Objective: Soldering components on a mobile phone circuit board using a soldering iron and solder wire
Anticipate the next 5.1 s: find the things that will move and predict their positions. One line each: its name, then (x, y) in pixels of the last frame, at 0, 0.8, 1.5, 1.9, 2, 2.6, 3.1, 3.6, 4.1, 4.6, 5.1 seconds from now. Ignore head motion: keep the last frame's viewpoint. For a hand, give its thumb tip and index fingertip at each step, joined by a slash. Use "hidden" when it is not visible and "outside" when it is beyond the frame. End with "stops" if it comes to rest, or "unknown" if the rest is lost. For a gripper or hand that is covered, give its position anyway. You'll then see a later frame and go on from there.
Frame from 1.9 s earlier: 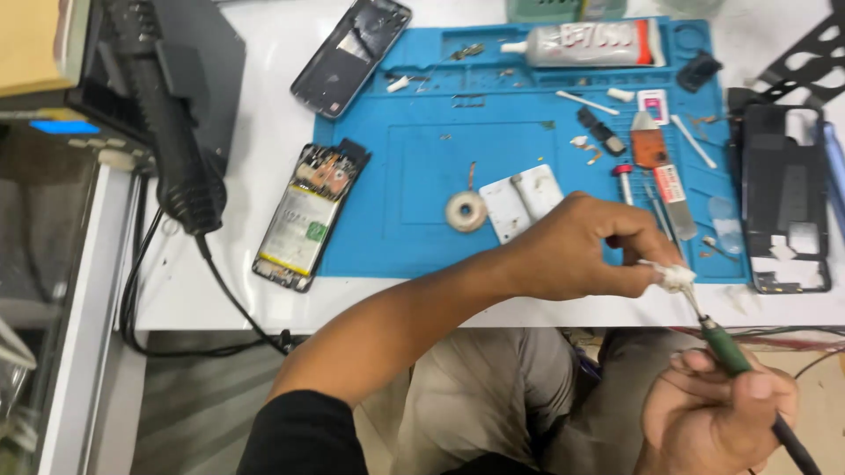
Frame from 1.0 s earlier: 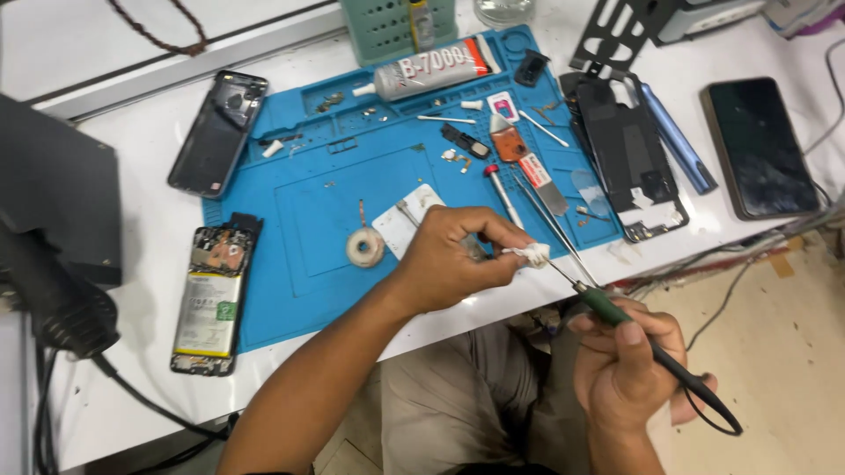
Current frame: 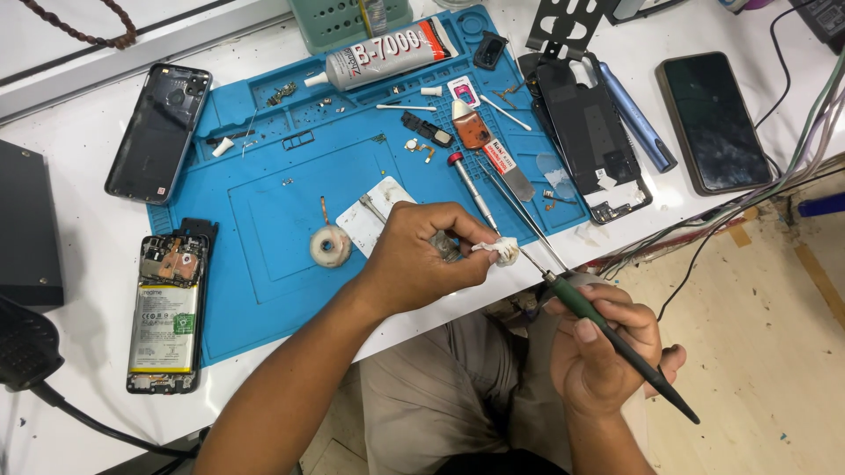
green and black soldering iron: (603, 329) (583, 350) (628, 321) (631, 320) (625, 318) (594, 310) (559, 272) (548, 273) (539, 281) (538, 297) (537, 301)
crumpled white tissue wad: (504, 249) (483, 222) (507, 67) (486, 74) stops
small round spool of copper solder wick: (329, 245) (329, 245) (329, 245) (329, 245) (329, 245) (333, 249) (357, 227) (382, 244) (396, 254) (392, 265) (391, 267)
left hand: (494, 253)/(492, 245) (474, 222)/(469, 219) (489, 51)/(489, 69) (450, 99)/(447, 71) (410, 143)/(414, 116) (352, 261)/(324, 227) (367, 241)/(356, 204) (391, 257)/(384, 227) (407, 271)/(405, 241) (403, 278)/(407, 245) (398, 270)/(400, 261)
right hand: (585, 324)/(600, 310) (563, 338)/(582, 336) (605, 308)/(629, 307) (610, 307)/(629, 302) (606, 307)/(626, 300) (575, 299)/(600, 294) (552, 265)/(559, 272) (549, 277)/(555, 258) (528, 283)/(543, 266) (522, 285)/(535, 270) (514, 285)/(538, 281)

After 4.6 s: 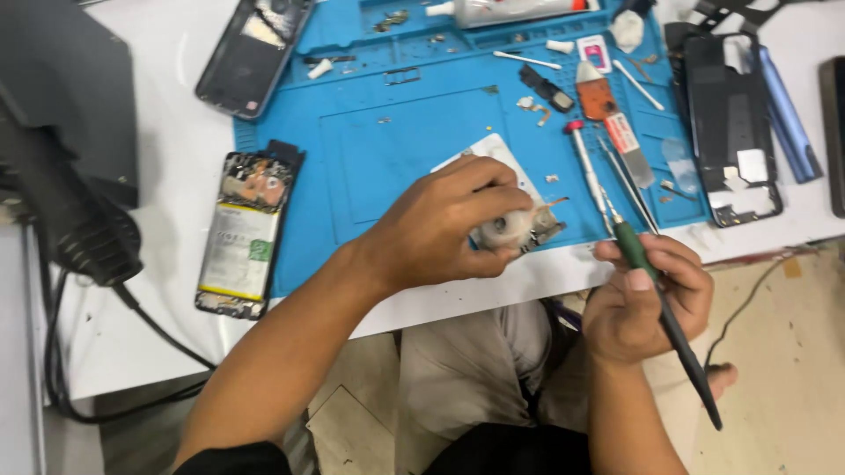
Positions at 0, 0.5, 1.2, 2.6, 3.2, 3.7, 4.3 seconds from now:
green and black soldering iron: (654, 290) (652, 295) (631, 311) (636, 302) (642, 305) (603, 322) (594, 321)
small round spool of copper solder wick: (504, 227) (514, 226) (501, 251) (495, 242) (495, 240) (500, 251) (503, 249)
left hand: (511, 243)/(530, 209) (509, 234)/(518, 224) (497, 251)/(493, 239) (504, 233)/(502, 231) (493, 235)/(498, 229) (497, 247)/(497, 239) (499, 247)/(496, 237)
right hand: (640, 274)/(653, 261) (631, 273)/(654, 274) (612, 293)/(632, 291) (623, 288)/(634, 283) (618, 288)/(637, 286) (586, 309)/(603, 312) (577, 305)/(594, 309)

